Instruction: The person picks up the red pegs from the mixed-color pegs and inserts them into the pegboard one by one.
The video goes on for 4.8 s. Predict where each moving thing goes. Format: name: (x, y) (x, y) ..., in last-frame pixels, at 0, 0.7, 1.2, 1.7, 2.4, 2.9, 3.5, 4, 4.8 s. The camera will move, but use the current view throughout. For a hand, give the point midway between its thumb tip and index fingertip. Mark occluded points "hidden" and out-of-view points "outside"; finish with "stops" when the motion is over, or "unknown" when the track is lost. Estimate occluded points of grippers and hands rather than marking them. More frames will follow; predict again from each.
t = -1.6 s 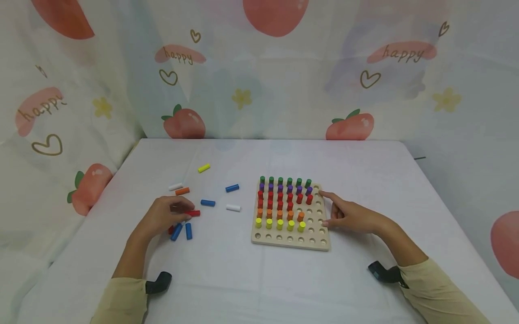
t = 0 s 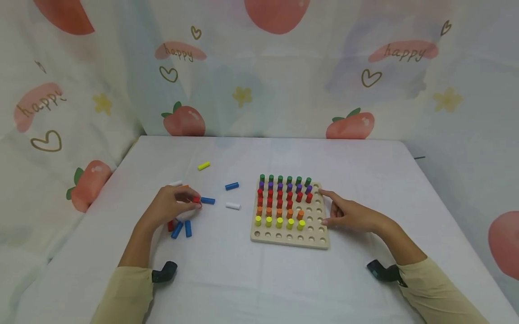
red wooden peg: (196, 201) (231, 188) (251, 186) (270, 189) (292, 194) (299, 200) stops
left hand: (210, 202) (243, 190) (265, 188) (283, 190) (304, 195) (312, 201) stops

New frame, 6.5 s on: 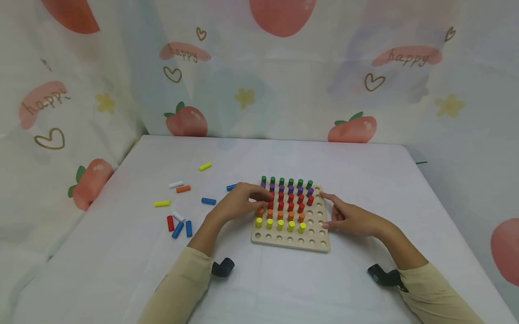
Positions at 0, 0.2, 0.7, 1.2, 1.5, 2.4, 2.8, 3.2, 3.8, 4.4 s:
white wooden peg: (178, 216) (178, 216) (178, 216) (178, 216) (178, 216) (180, 214) (186, 204) stops
left hand: (279, 202) (270, 202) (241, 205) (201, 208) (188, 212) (181, 221) (182, 224) (181, 225) (180, 219) (183, 221)

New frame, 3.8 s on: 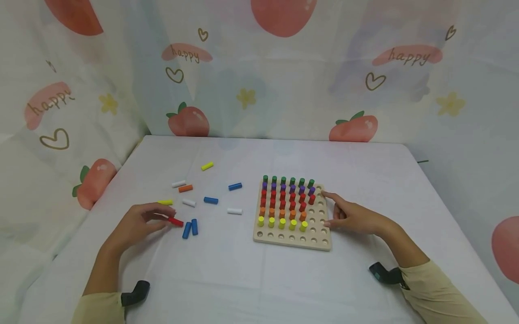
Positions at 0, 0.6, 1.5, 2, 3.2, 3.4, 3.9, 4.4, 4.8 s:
red wooden peg: (176, 222) (175, 220) (202, 201) (229, 195) (275, 192) (283, 196) (301, 200) (313, 202) (317, 205)
left hand: (182, 218) (185, 220) (215, 203) (240, 196) (286, 195) (293, 197) (310, 201) (323, 204) (327, 207)

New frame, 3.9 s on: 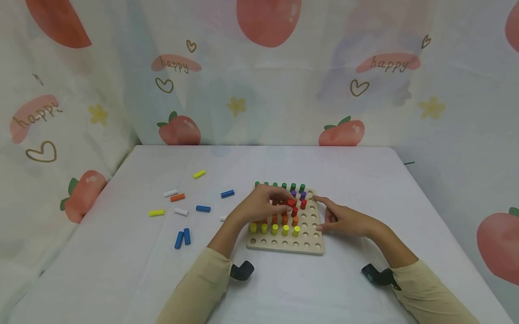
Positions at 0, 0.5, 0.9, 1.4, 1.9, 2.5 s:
red wooden peg: (291, 203) (303, 206) (308, 208) stops
left hand: (301, 205) (314, 207) (318, 210) stops

